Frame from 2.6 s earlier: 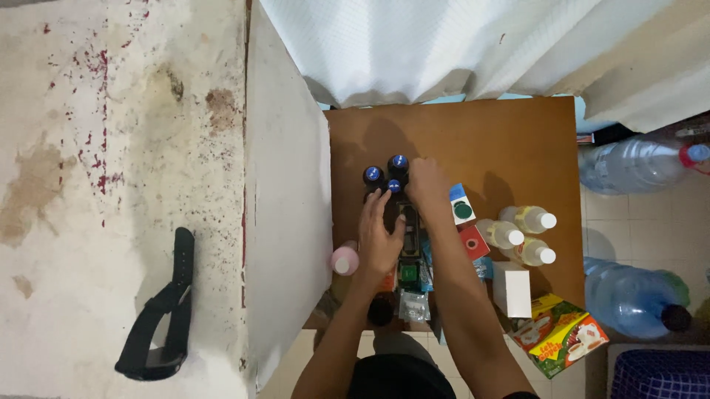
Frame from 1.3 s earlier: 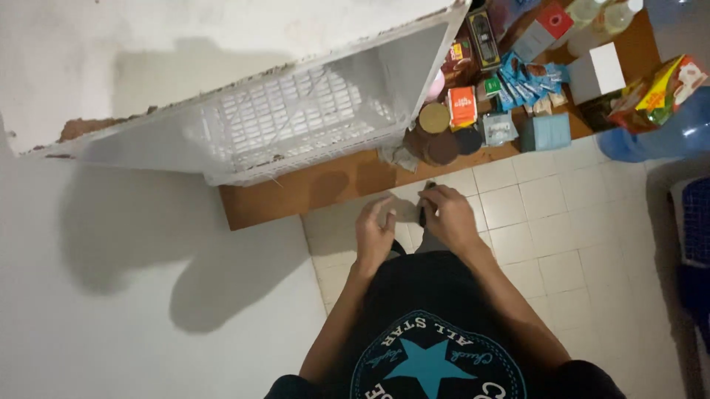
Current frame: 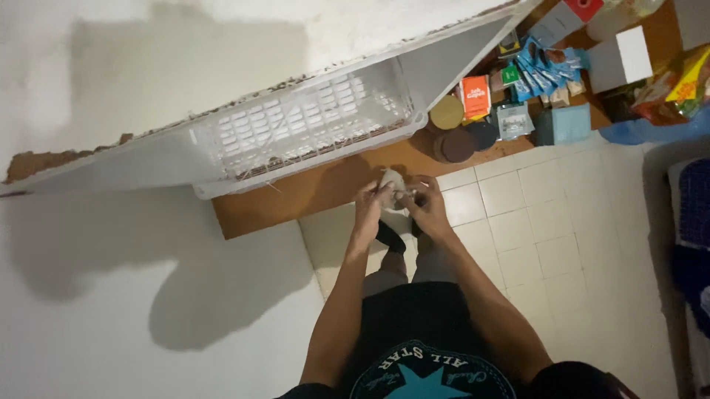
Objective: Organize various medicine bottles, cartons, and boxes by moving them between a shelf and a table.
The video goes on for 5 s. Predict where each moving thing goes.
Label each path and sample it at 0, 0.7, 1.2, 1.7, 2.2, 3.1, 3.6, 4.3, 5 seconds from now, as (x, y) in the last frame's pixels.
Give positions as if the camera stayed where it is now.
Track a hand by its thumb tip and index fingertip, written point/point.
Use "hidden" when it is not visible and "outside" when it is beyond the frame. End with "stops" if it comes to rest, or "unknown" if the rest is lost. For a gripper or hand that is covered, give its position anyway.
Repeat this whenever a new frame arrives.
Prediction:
grey wiping cloth: (393, 188) (413, 175) (427, 176) (439, 155) (479, 144) (431, 154) (431, 154) (431, 154) (428, 165)
blue and pink Buavita juice carton: (533, 6) (533, 6) (533, 6) (533, 6) (533, 6) outside outside (489, 192) (371, 244)
left hand: (390, 186)/(393, 182) (393, 174)/(388, 170) (402, 167)/(404, 166) (430, 181)/(437, 155) (483, 134)/(483, 111) outside outside (507, 215)/(474, 151) (374, 237)/(358, 218)
right hand: (405, 194)/(413, 179) (433, 184)/(435, 178) (458, 162)/(461, 157) (446, 169)/(449, 150) (513, 124)/(524, 104) outside outside (532, 181)/(568, 129) (430, 191)/(437, 176)

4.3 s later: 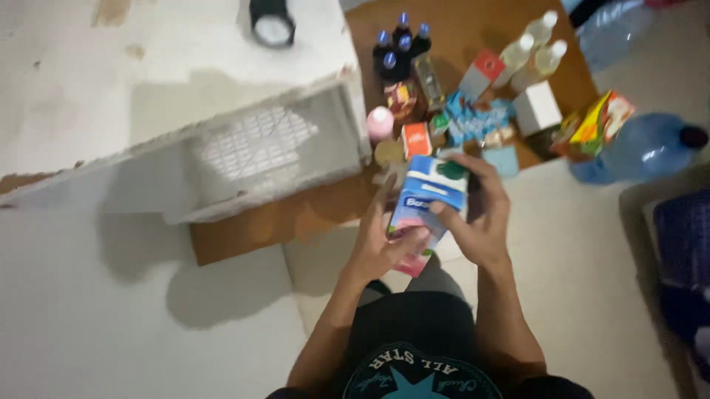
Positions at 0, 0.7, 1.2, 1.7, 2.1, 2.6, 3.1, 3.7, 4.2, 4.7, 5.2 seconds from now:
grey wiping cloth: (387, 177) (392, 189) (390, 187) (340, 214) (269, 234) (243, 262) (294, 273) (282, 233) (276, 264) (266, 257) (260, 267)
blue and pink Buavita juice carton: (425, 213) (332, 272) (343, 263) (323, 265) (275, 262) (223, 264) (235, 238) (264, 263) (259, 261) (238, 258) (247, 281)
left hand: (422, 234)/(395, 178) (331, 260)/(320, 243) (339, 250)/(329, 235) (304, 252)/(324, 237) (253, 247)/(284, 234) (209, 255)/(249, 233) (205, 240)/(235, 215) (236, 254)/(270, 243) (249, 257)/(276, 245) (226, 256)/(253, 237) (240, 274)/(237, 239)
right hand: (433, 203)/(459, 157) (388, 213)/(393, 199) (393, 206)/(389, 199) (350, 246)/(350, 245) (268, 282)/(255, 258) (247, 302)/(215, 283) (303, 300)/(282, 289) (279, 294)/(251, 275) (265, 309)/(236, 289) (247, 312)/(227, 287) (274, 274)/(273, 237)

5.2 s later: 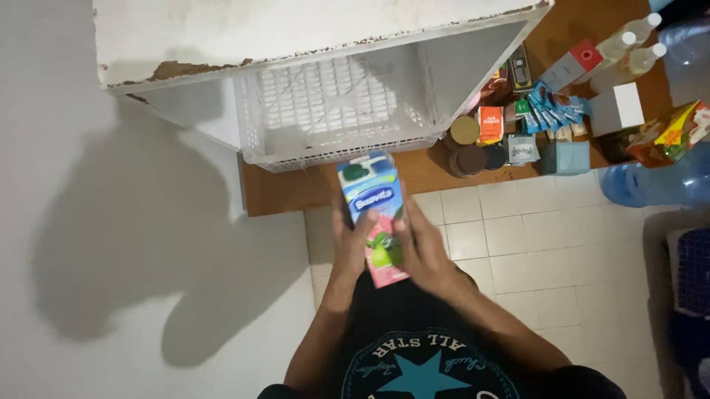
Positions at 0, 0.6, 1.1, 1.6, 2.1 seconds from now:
grey wiping cloth: (377, 211) (375, 222) (379, 212) (403, 188) (393, 180)
blue and pink Buavita juice carton: (376, 219) (388, 217) (391, 253) (389, 242) (357, 204)
left hand: (364, 213)/(353, 179) (394, 247)/(374, 200) (389, 244)/(390, 210) (384, 221)/(390, 197) (353, 217)/(320, 194)
right hand: (400, 218)/(402, 181) (391, 248)/(380, 240) (409, 223)/(399, 210) (428, 187)/(417, 178) (416, 198)/(394, 190)

